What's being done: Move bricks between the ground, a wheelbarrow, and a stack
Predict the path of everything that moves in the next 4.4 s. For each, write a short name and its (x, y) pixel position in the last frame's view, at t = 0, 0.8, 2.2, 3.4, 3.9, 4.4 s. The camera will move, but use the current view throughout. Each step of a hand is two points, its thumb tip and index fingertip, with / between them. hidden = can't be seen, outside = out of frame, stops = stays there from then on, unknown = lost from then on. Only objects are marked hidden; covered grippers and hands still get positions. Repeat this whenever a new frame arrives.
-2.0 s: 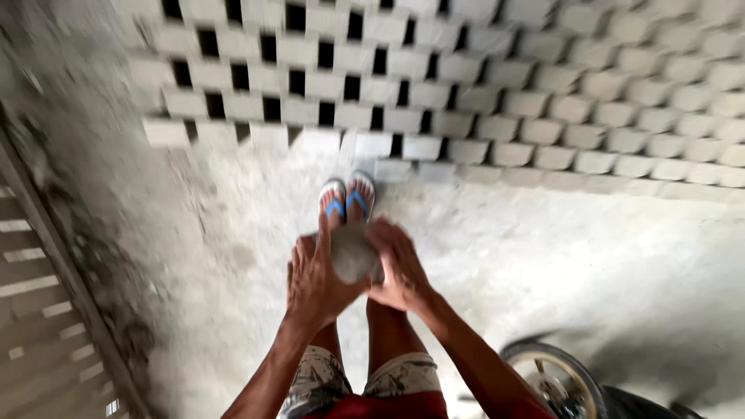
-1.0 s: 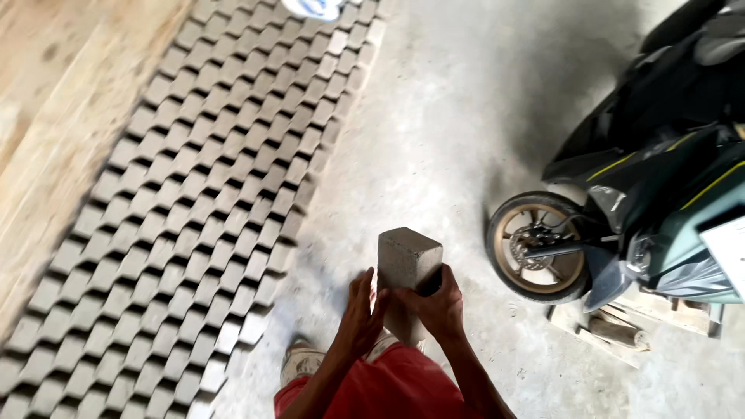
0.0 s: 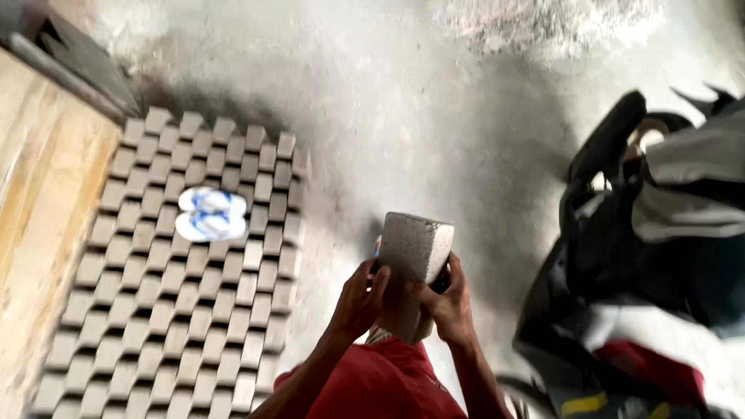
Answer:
grey brick: (412, 268) outside outside outside outside outside
left hand: (385, 269)/(384, 261) outside outside outside outside outside
right hand: (412, 285)/(431, 254) outside outside outside outside outside

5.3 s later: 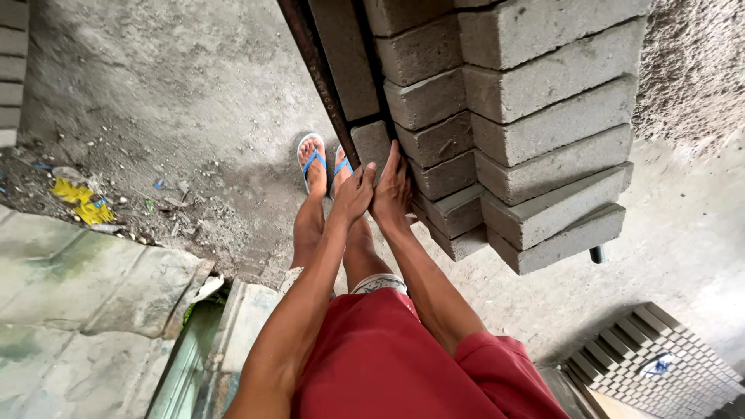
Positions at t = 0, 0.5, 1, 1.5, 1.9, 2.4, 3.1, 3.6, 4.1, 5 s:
grey brick: (371, 145) (388, 165) (388, 165) (388, 165) (388, 165) hidden hidden hidden hidden hidden
left hand: (375, 162)/(376, 175) (371, 242)/(372, 236) (417, 362)/(426, 330) outside/(485, 415) outside outside outside outside outside outside
right hand: (371, 170)/(395, 142) (421, 255)/(425, 243) (445, 376)/(465, 360) outside outside outside outside outside outside outside

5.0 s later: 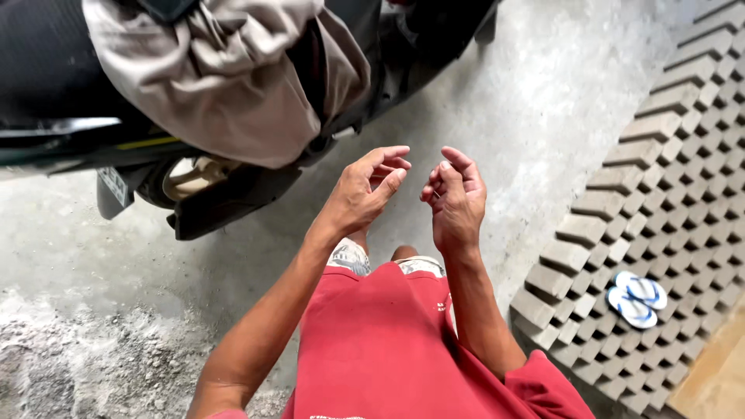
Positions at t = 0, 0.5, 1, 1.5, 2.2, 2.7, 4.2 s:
left hand: (403, 173)/(409, 151) (475, 30)/(465, 6) (526, 42)/(524, 11) (738, 8)/(719, 5) outside outside outside
right hand: (444, 165)/(445, 154) (475, 11)/(452, 2) (544, 16)/outside (689, 28)/(716, 14) outside (744, 176)/(719, 193) outside

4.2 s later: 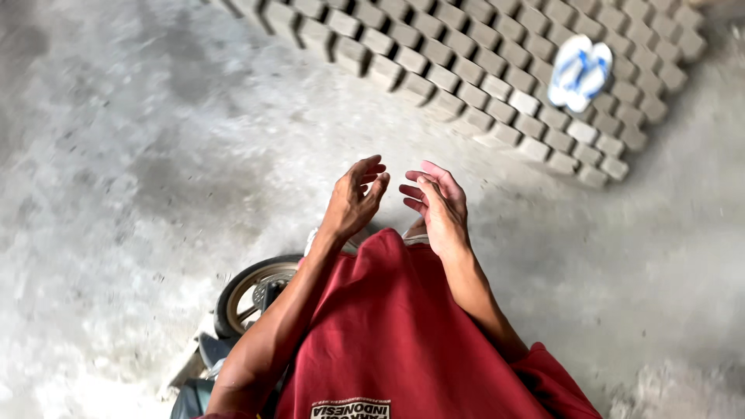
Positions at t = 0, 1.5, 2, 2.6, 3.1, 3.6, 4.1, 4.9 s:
grey brick: hidden outside outside outside outside outside (388, 86) (595, 191)
grey brick: hidden outside outside outside outside outside (429, 135) (672, 245)
left hand: (388, 175)/(381, 159) outside outside outside outside (211, 7)/outside (379, 110)/(389, 48) (587, 214)/(581, 161)
right hand: (420, 179)/(423, 164) outside outside outside outside outside/(281, 7) (407, 136)/(465, 156) (651, 249)/(711, 254)

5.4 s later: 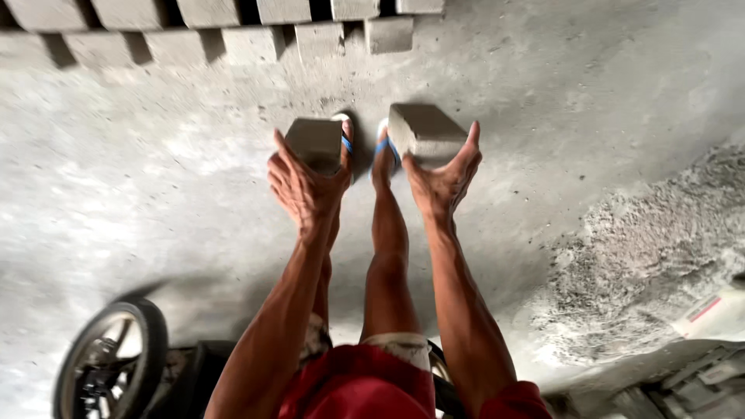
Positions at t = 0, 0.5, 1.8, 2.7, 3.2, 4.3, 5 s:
grey brick: (313, 144) (343, 77) (351, 75) (357, 75) (360, 79) (354, 85) (354, 85)
grey brick: (426, 133) (402, 69) (397, 69) (404, 69) (407, 73) (405, 81) (405, 81)
left hand: (346, 161)/(272, 133) (367, 95)/(311, 70) (374, 78)/(321, 63) (380, 79)/(322, 56) (386, 71)/(326, 54) (360, 185)/(356, 194) outside
right hand: (408, 158)/(474, 122) (390, 84)/(433, 50) (372, 75)/(422, 43) (379, 75)/(429, 43) (381, 74)/(433, 45) (416, 169)/(428, 137) outside

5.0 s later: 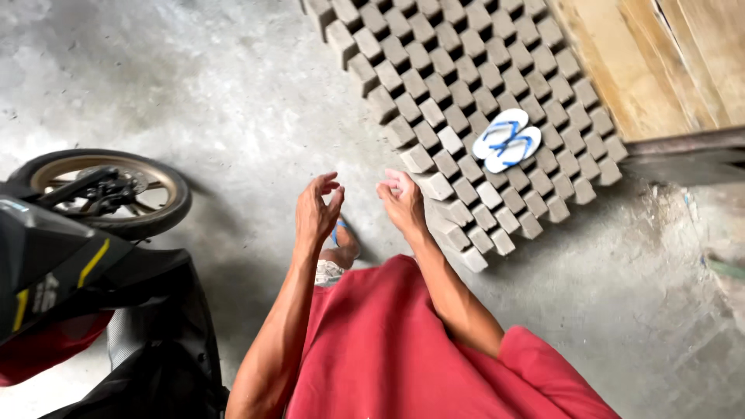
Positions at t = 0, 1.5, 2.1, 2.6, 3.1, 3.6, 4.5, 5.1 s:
grey brick: hidden outside outside outside outside outside (460, 52) (460, 153)
grey brick: hidden outside outside outside outside outside (399, 197) (427, 217)
left hand: (341, 191)/(336, 176) outside outside outside outside outside (380, 140)/(396, 87) (416, 191)/(411, 150)
right hand: (380, 187)/(387, 173) outside outside outside outside outside (399, 169)/(447, 196) (433, 202)/(464, 214)

